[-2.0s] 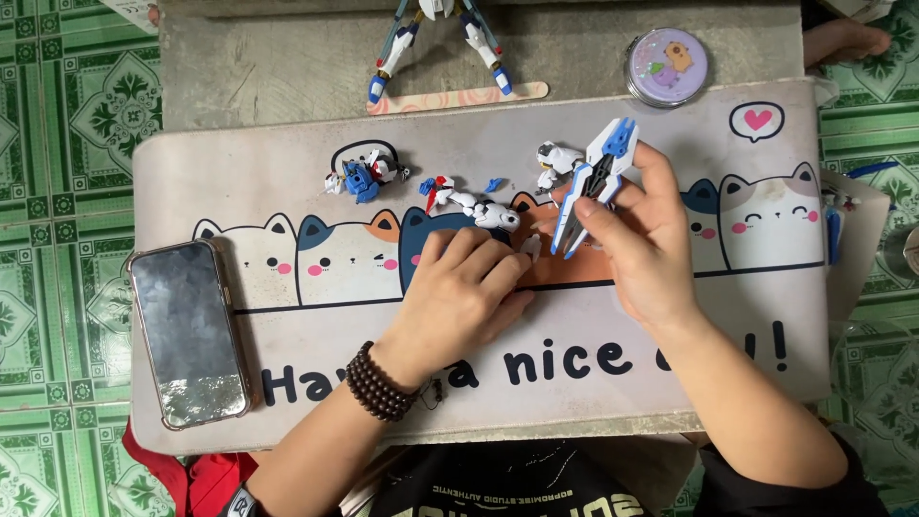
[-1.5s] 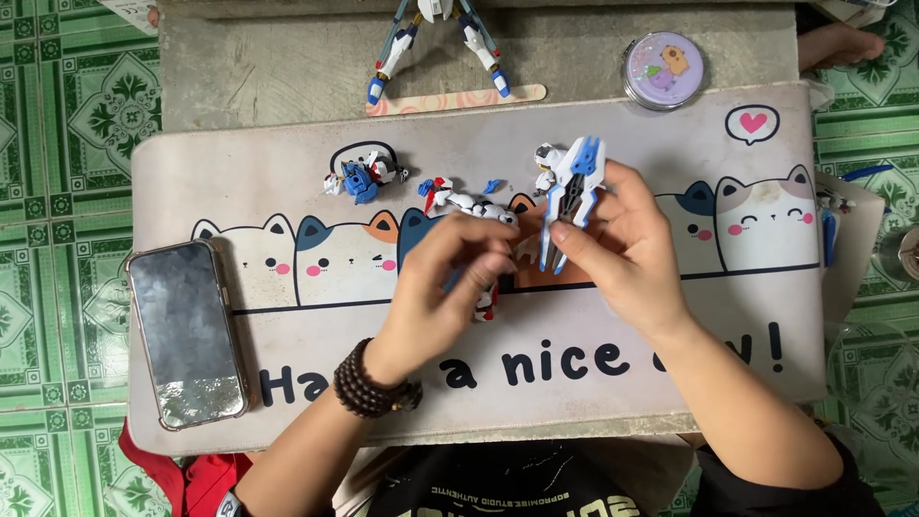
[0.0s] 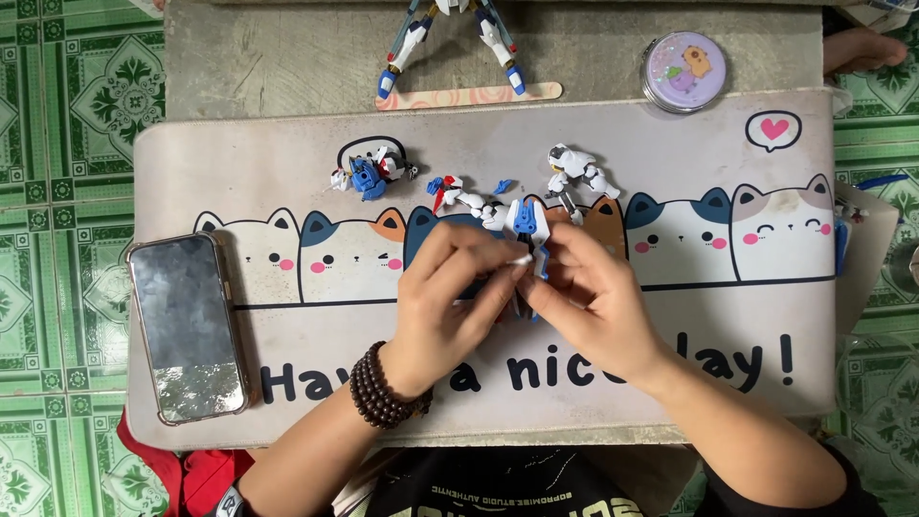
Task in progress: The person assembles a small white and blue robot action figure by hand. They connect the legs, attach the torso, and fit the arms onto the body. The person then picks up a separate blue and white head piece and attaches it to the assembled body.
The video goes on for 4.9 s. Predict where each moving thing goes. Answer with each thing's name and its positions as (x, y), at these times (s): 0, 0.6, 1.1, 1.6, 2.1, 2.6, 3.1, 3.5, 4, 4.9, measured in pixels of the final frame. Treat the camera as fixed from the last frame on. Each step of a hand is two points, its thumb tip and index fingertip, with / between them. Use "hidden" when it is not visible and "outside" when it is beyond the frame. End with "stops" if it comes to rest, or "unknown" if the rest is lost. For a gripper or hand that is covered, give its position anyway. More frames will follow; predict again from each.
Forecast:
white and blue model shield: (530, 241) (532, 244) (534, 238) (535, 235) (529, 236) (531, 238) (537, 275) (534, 299) (534, 310) (538, 263)
small white armor piece: (523, 260) (524, 265) (510, 242) (513, 242) (520, 251) (521, 256) (530, 289) hidden hidden hidden
left hand: (520, 258)/(523, 245) (527, 272)/(530, 250) (514, 262)/(507, 226) (493, 247)/(518, 233) (507, 246)/(523, 237) (510, 257)/(501, 219) (512, 286)/(500, 267) (519, 315)/(497, 312) (522, 319)/(493, 296) (513, 274)/(523, 252)
right hand: (526, 284)/(525, 238) (531, 285)/(530, 239) (527, 278)/(526, 235) (534, 267)/(542, 209) (530, 274)/(531, 226) (529, 275)/(531, 233) (538, 283)/(535, 255) (532, 314)/(553, 285) (534, 321)/(550, 295) (543, 291)/(547, 260)

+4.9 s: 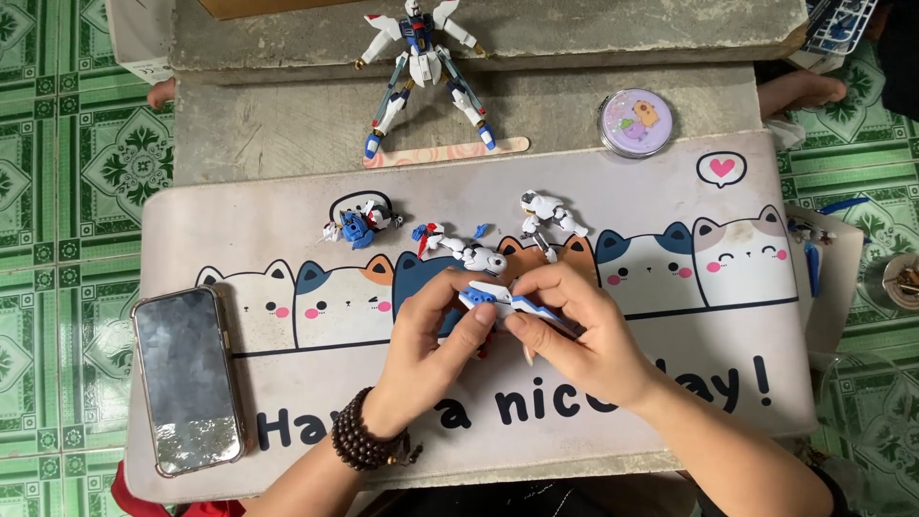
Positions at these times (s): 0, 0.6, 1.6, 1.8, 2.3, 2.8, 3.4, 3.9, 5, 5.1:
white and blue model shield: (510, 303) (508, 319) (558, 272) (565, 260) (568, 251) (545, 266) (545, 284) (521, 295) (517, 288) (528, 294)
small white armor piece: (515, 290) (515, 290) (515, 290) (512, 290) (506, 289) (495, 299) (532, 322) (514, 302) stops
left hand: (488, 314)/(496, 294) (508, 317)/(505, 291) (433, 280)/(433, 237) (505, 312)/(519, 276) (498, 301)/(502, 290) (474, 298)/(489, 295) (501, 332)/(514, 313) (492, 315)/(492, 301) (496, 302)/(507, 291) (503, 313)/(510, 299)
right hand: (517, 329)/(518, 300) (510, 316)/(505, 308) (569, 263)/(555, 243) (578, 248)/(569, 226) (586, 238)/(593, 229) (543, 272)/(558, 255) (555, 307)/(575, 276) (542, 319)/(559, 286) (522, 302)/(517, 271) (510, 309)/(515, 275)

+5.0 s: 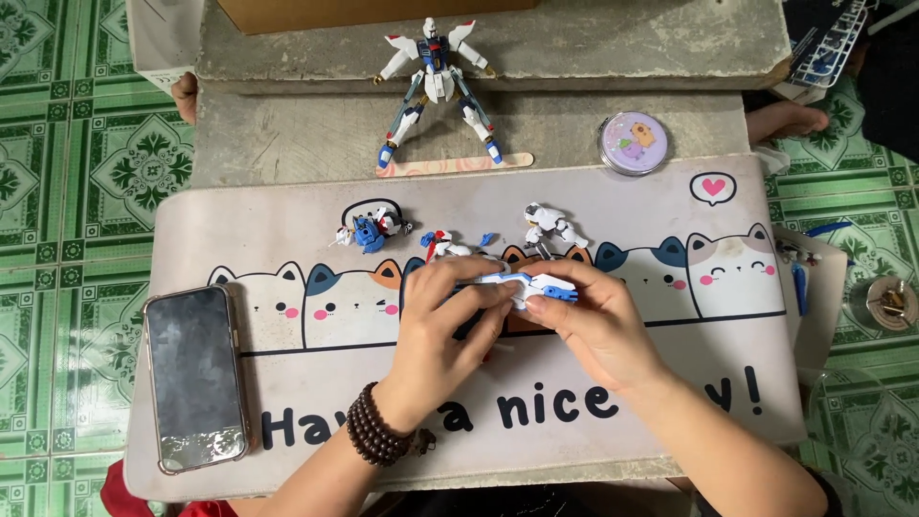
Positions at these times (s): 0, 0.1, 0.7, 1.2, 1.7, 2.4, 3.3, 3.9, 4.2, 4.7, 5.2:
white and blue model shield: (526, 287) (536, 293) (534, 303) (520, 344) (518, 350) (514, 316) (523, 301) (518, 306) (515, 310) (518, 308) (520, 292)
left hand: (506, 300)/(517, 289) (513, 310)/(520, 297) (503, 311)/(509, 300) (509, 341)/(518, 325) (507, 357)/(506, 346) (510, 339)/(505, 321) (510, 321)/(495, 261) (507, 326)/(498, 253) (508, 324)/(513, 275) (515, 320)/(518, 291) (513, 311)/(512, 310)
right hand: (529, 302)/(523, 273) (517, 308)/(522, 276) (520, 310)/(529, 279) (530, 329)/(519, 332) (522, 356)/(523, 344) (535, 324)/(524, 311) (540, 302)/(534, 288) (532, 304)/(526, 287) (533, 316)/(526, 301) (537, 307)/(525, 286) (522, 309)/(534, 256)

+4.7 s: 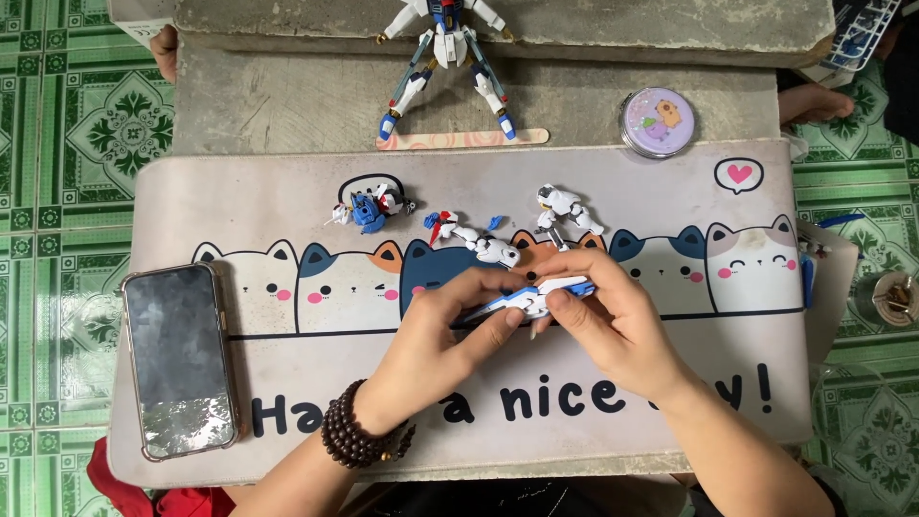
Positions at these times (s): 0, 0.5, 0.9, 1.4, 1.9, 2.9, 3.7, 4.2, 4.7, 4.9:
white and blue model shield: (528, 299) (530, 282) (539, 270) (537, 278) (534, 285) (547, 267) (543, 266) (523, 280) (516, 278) (515, 284)
left hand: (525, 313)/(529, 280) (522, 302)/(520, 300) (526, 305)/(520, 296) (525, 313)/(518, 304) (516, 316)/(519, 302) (516, 325)/(523, 256) (515, 330)/(523, 258) (506, 309)/(506, 301) stops
right hand: (549, 299)/(536, 274) (533, 300)/(547, 243) (537, 296)/(541, 243) (538, 300)/(535, 242) (538, 309)/(537, 250) (547, 306)/(546, 237) (544, 304)/(545, 242) (529, 324)/(530, 259) (533, 321)/(535, 281) (535, 317)/(531, 293)

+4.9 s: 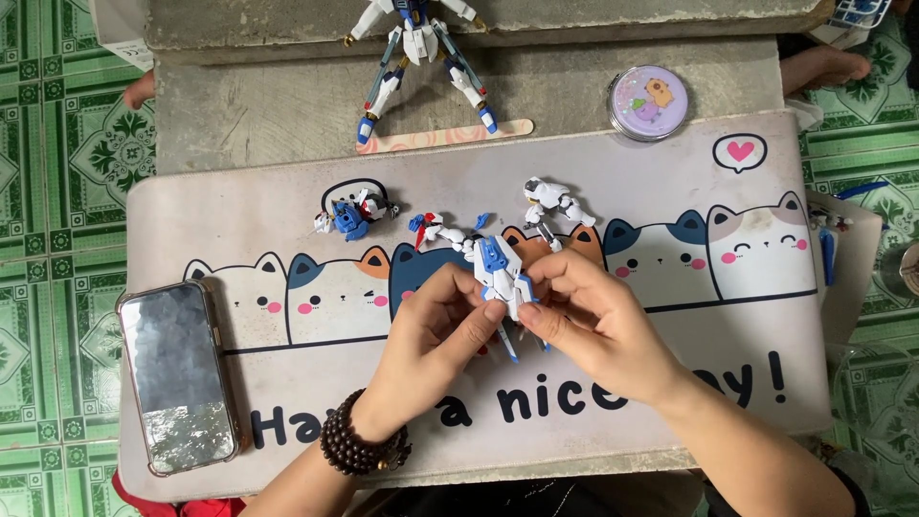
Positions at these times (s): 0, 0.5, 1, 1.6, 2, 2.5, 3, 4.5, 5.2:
white and blue model shield: (504, 284) (503, 288) (499, 282) (497, 279) (492, 292) (489, 298) (484, 294) (549, 358) (511, 291)
left hand: (496, 316)/(490, 305) (496, 320)/(483, 317) (501, 309)/(489, 322) (502, 308)/(494, 307) (524, 318)/(513, 304) (509, 316)/(506, 313) (499, 310)/(504, 312) (506, 364)/(514, 345) (481, 307)/(482, 287)
right hand: (526, 319)/(521, 293) (525, 328)/(520, 296) (518, 317)/(526, 289) (508, 308)/(508, 284) (525, 295)/(504, 302) (520, 316)/(522, 330) (510, 312)/(512, 313) (544, 366)/(536, 333) (544, 328)/(521, 294)

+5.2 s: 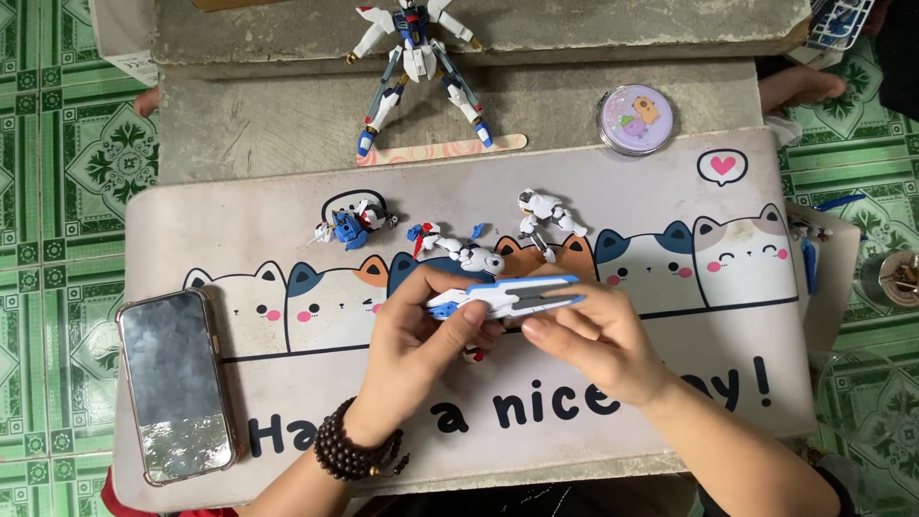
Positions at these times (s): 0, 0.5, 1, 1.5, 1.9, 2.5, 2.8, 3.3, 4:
white and blue model shield: (505, 299) (511, 288) (514, 290) (511, 290) (512, 286) (518, 313) (522, 299) (524, 325) (541, 268)
left hand: (477, 314)/(477, 294) (494, 319)/(478, 262) (503, 333)/(489, 303) (508, 332)/(487, 305) (517, 334)/(484, 305) (486, 306)/(523, 304) (517, 354)/(497, 287) (518, 369)/(493, 318) (492, 318)/(489, 269)
right hand: (537, 334)/(515, 302) (534, 301)/(510, 295) (533, 302)/(514, 302) (528, 301)/(519, 307) (525, 295)/(527, 311) (549, 311)/(564, 254) (552, 304)/(560, 262) (538, 361)/(534, 297) (566, 258)/(558, 259)

